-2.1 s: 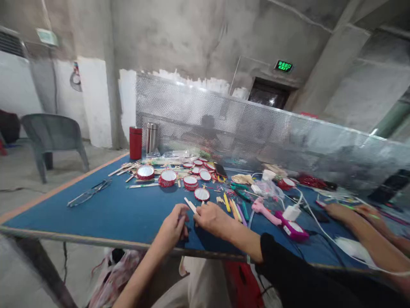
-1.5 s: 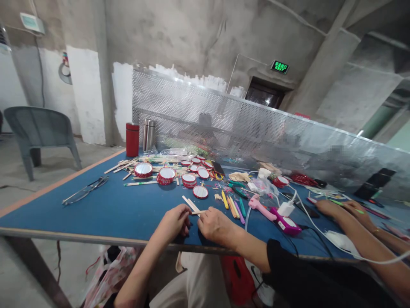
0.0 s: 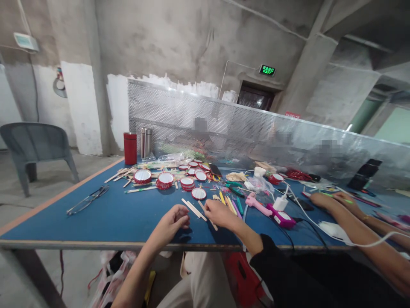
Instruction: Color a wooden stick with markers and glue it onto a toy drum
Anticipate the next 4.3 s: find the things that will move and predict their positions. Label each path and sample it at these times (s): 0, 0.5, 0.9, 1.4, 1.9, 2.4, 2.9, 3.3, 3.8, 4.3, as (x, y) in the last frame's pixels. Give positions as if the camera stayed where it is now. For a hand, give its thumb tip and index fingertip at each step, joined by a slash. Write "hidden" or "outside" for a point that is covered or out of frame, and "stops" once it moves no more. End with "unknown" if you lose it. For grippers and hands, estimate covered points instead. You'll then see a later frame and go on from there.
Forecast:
wooden craft stick: (208, 215) (191, 209) (195, 216) (198, 219) (196, 218) (187, 209) (184, 216) (185, 213) (185, 214) (185, 217)
left hand: (191, 215)/(188, 213) (189, 212)/(189, 221) (195, 219)/(190, 229) (196, 221)/(192, 232) (191, 222)/(192, 230) (188, 212)/(188, 220) (187, 214)/(189, 220) (187, 212)/(189, 218) (187, 215)/(188, 222) (187, 217)/(189, 218)
right hand: (208, 211)/(205, 213) (192, 213)/(190, 224) (198, 215)/(195, 226) (206, 211)/(205, 223) (198, 213)/(196, 224) (211, 209)/(206, 221) (204, 227)/(205, 240) (235, 191)/(235, 198) (234, 201)/(236, 197) unknown

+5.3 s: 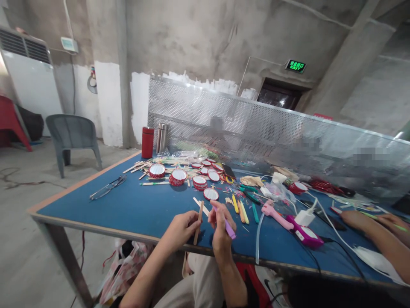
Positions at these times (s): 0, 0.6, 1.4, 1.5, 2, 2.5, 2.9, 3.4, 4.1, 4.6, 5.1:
right hand: (220, 208)/(214, 205) (212, 212)/(210, 212) stops

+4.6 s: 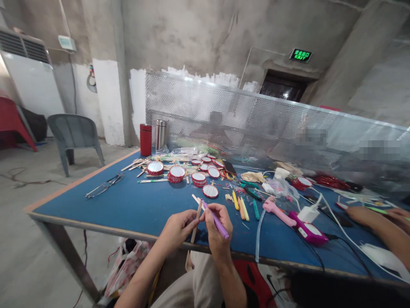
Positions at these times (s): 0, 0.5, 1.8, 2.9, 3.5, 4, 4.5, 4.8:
wooden craft stick: (197, 221) (197, 221) (197, 221) (197, 221) (198, 220) (207, 214) stops
purple marker: (217, 220) (216, 220) (216, 220) (219, 222) (220, 221) (234, 216) (225, 221) (223, 220)
left hand: (199, 220)/(200, 221) (200, 219)/(200, 221) (200, 219)/(201, 222) (199, 220)/(201, 221) (199, 219)/(201, 222) (207, 213)/(207, 219) (205, 216)/(204, 226) (204, 216)/(204, 225)
right hand: (208, 210)/(207, 209) (208, 210)/(207, 209) (207, 210)/(207, 209) (210, 210)/(209, 210) (212, 209)/(211, 210) (226, 203)/(225, 204) (218, 210)/(218, 207) (215, 208)/(215, 205)

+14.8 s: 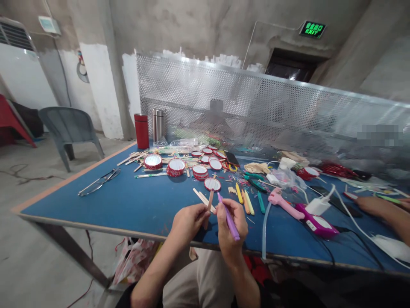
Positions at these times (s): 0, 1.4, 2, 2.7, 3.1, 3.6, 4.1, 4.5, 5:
purple marker: (229, 217) (238, 212) (236, 211) (236, 210) (236, 210) (239, 214) (237, 218) (228, 218) (227, 217)
right hand: (221, 205)/(222, 201) (233, 203)/(231, 198) (231, 204)/(229, 199) (231, 203)/(229, 199) (231, 202)/(229, 198) (237, 204)/(231, 205) (233, 208)/(230, 205) (223, 211)/(221, 208) (221, 209)/(219, 206)

